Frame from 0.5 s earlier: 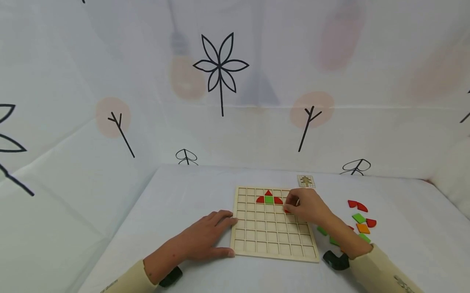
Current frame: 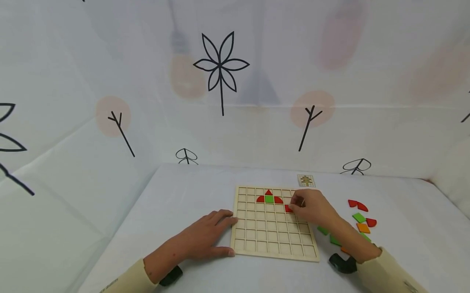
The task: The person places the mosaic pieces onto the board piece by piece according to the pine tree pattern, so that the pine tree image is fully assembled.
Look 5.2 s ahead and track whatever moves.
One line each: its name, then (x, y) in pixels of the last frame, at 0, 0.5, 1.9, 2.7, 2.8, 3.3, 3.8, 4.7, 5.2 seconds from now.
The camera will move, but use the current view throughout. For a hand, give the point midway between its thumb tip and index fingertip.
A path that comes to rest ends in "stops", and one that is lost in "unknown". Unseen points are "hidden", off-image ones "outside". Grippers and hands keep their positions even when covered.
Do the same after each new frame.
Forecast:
red quarter-circle mosaic piece: (362, 207) (362, 207) (362, 207) (364, 207) (364, 207) (361, 208) (352, 207) (308, 205) (282, 204)
right hand: (297, 208) (319, 213) (371, 204) (372, 211) (371, 211) (369, 210) (359, 208) (313, 208) (290, 204)

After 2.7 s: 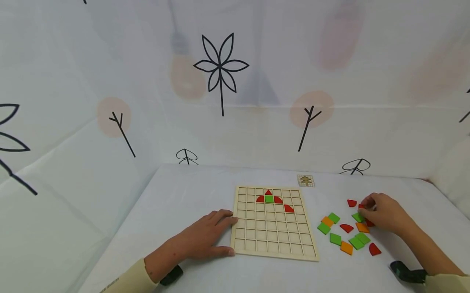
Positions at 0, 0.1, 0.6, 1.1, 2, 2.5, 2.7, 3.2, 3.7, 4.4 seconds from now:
red quarter-circle mosaic piece: (363, 207) (363, 207) (361, 208) (351, 206) (307, 205) (282, 203) (274, 204) (260, 203) (252, 205) (251, 206)
right hand: (371, 210) (371, 210) (368, 210) (359, 208) (312, 208) (289, 204) (282, 203) (267, 202) (260, 202) (259, 205)

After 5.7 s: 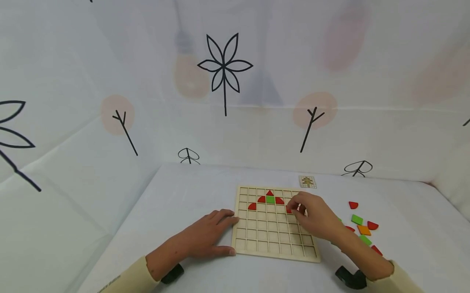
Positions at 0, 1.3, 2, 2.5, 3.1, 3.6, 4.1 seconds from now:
green square mosaic piece: (339, 220) (339, 220) (338, 220) (340, 220) (339, 216) (322, 212) (295, 209)
right hand: (297, 212) (342, 222) (343, 224) (342, 223) (340, 220) (324, 216) (300, 211)

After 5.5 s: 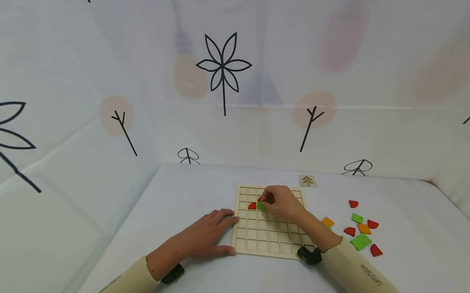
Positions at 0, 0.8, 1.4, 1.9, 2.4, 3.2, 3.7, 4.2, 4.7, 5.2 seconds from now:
green square mosaic piece: (325, 229) (325, 229) (325, 229) (325, 229) (325, 229) (325, 229) (322, 227) (321, 228) (318, 227) (313, 222)
right hand: (270, 205) (269, 205) (274, 209) (297, 214) (317, 219) (331, 229) (328, 231) (327, 231) (325, 229) (319, 224)

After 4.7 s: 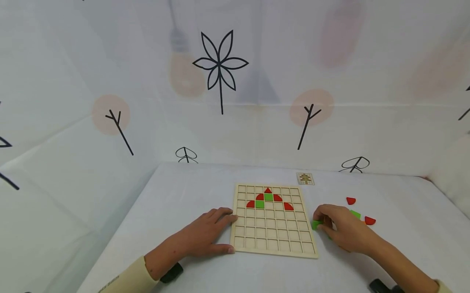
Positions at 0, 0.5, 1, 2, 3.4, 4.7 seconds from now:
green square mosaic piece: (316, 225) (311, 220) (305, 215) (286, 204) (279, 204) (279, 206)
right hand: (323, 227) (317, 222) (311, 217) (294, 204) (287, 203) (314, 211)

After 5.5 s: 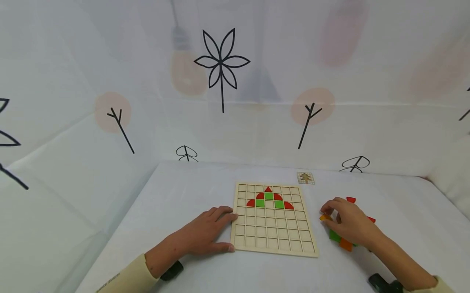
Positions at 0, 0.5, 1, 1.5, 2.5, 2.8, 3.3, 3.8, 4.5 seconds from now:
orange square mosaic piece: (325, 218) (325, 218) (325, 218) (317, 216) (298, 209) (292, 206) (285, 200) (275, 199) (270, 203)
right hand: (328, 220) (330, 221) (329, 222) (321, 219) (304, 210) (298, 206) (291, 202) (282, 199) (278, 201)

